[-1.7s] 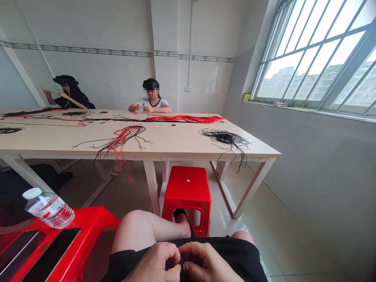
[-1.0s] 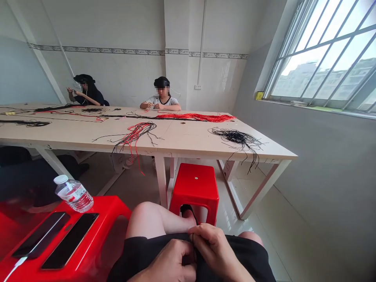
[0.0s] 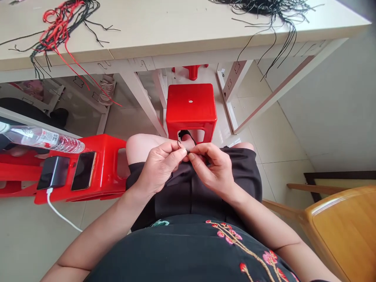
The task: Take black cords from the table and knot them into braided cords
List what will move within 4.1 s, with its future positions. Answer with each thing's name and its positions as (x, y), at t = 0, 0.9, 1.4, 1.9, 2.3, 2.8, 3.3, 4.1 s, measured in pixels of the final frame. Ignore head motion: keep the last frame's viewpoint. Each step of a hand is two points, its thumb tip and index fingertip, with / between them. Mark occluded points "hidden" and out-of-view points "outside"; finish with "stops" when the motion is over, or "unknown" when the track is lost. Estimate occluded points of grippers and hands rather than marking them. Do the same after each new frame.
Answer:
right hand: (193, 155)/(191, 157) (194, 156)/(189, 155) (192, 157)/(190, 158) (193, 158)/(190, 155) (195, 154)/(193, 157) (189, 160)/(198, 141) (193, 155)/(191, 156) (194, 155)/(192, 156)

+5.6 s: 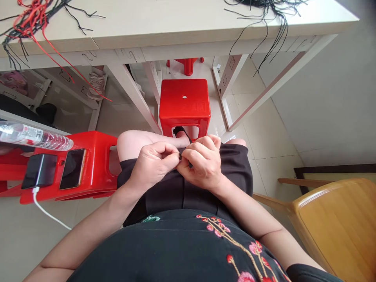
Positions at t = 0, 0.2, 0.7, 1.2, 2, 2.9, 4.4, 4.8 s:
black cord: (180, 157) (178, 154) (179, 154) (180, 156) (184, 152) (177, 149) (179, 156) (183, 159)
left hand: (177, 154)/(178, 157) (178, 152)/(175, 154) (180, 151)/(177, 154) (181, 155)/(178, 154) (183, 160)/(182, 151) (178, 149)/(176, 151) (177, 164)/(176, 156) (180, 165)/(175, 163)
right hand: (184, 152)/(186, 162) (183, 156)/(183, 159) (179, 155)/(179, 152) (180, 156)/(182, 155) (190, 142)/(193, 146) (181, 154)/(178, 150) (180, 147)/(180, 151) (184, 145)/(183, 149)

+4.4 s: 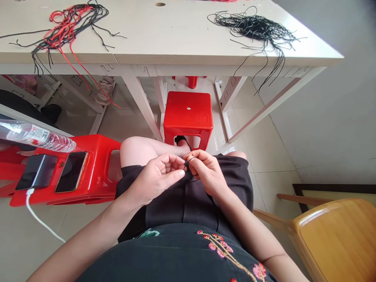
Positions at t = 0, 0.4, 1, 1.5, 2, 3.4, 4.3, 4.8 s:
left hand: (185, 174)/(184, 165) (187, 175)/(182, 172) (182, 171)/(181, 160) (183, 165)/(183, 160) (184, 167)/(185, 164) (183, 165)/(183, 169) (184, 166)/(186, 172) (183, 165)/(182, 170)
right hand: (188, 157)/(187, 161) (192, 155)/(190, 159) (190, 165)/(189, 165) (190, 165)/(189, 165) (189, 163)/(191, 169) (189, 165)/(186, 170) (191, 166)/(187, 171) (192, 164)/(188, 170)

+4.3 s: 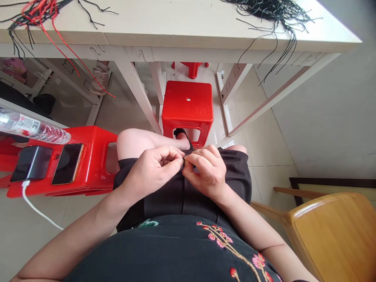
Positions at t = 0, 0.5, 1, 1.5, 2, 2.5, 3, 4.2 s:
black cord: (183, 158) (183, 159) (181, 160) (175, 156) (175, 158) (177, 157) stops
left hand: (182, 160)/(183, 165) (180, 158)/(180, 163) (180, 162)/(179, 165) (173, 161)/(174, 165) (172, 158)/(172, 163) (172, 158)/(173, 161) (176, 160)/(174, 160) (177, 157)/(179, 154)
right hand: (189, 159)/(184, 165) (190, 158)/(185, 163) (186, 159)/(182, 165) (182, 160)/(173, 159) (179, 166)/(178, 159) (186, 160)/(184, 158) (180, 161)/(180, 161) (184, 159)/(182, 159)

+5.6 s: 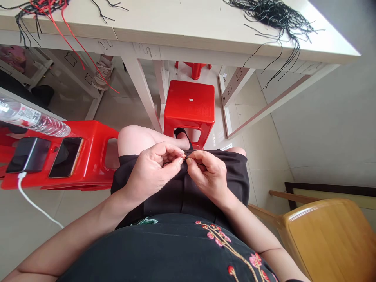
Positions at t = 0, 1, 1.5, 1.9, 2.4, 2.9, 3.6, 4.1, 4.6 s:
left hand: (183, 160)/(184, 157) (184, 161)/(180, 157) (173, 160)/(173, 163) (184, 160)/(187, 158) (181, 160)/(181, 164) (181, 160)/(180, 164) (179, 160)/(179, 165) (180, 162)/(180, 165) (166, 156)/(168, 159)
right hand: (190, 159)/(189, 165) (190, 161)/(187, 144) (190, 155)/(189, 158) (189, 152)/(188, 157) (185, 158)/(185, 161) (185, 157)/(185, 162) (184, 160)/(184, 164) (183, 161)/(182, 162) (205, 148)/(205, 152)

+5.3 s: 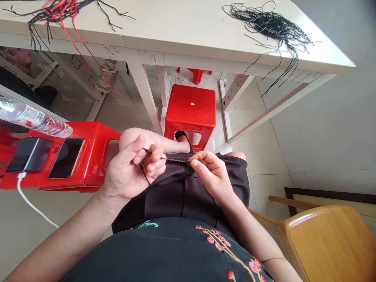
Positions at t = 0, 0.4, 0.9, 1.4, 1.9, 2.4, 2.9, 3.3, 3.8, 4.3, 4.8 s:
black cord: (172, 160) (174, 156) (171, 162) (188, 161) (189, 163) (193, 165) (187, 164) stops
left hand: (151, 135)/(135, 165) (148, 127)/(133, 160) (156, 150)/(148, 163) (184, 165)/(184, 168) (186, 165)/(190, 165) (186, 170)/(194, 172) (184, 166)/(185, 168) (186, 165)/(187, 164) (187, 163)/(182, 169) (186, 165)/(181, 169) (187, 169)/(187, 172)
right hand: (191, 160)/(193, 164) (198, 161)/(197, 163) (190, 165)/(188, 166) (191, 166)/(191, 157) (193, 165)/(191, 163) (197, 165)/(194, 169) (191, 166)/(190, 167) (190, 165)/(190, 171) (188, 170)/(190, 163) (193, 161)/(191, 159) (190, 165)/(188, 169)

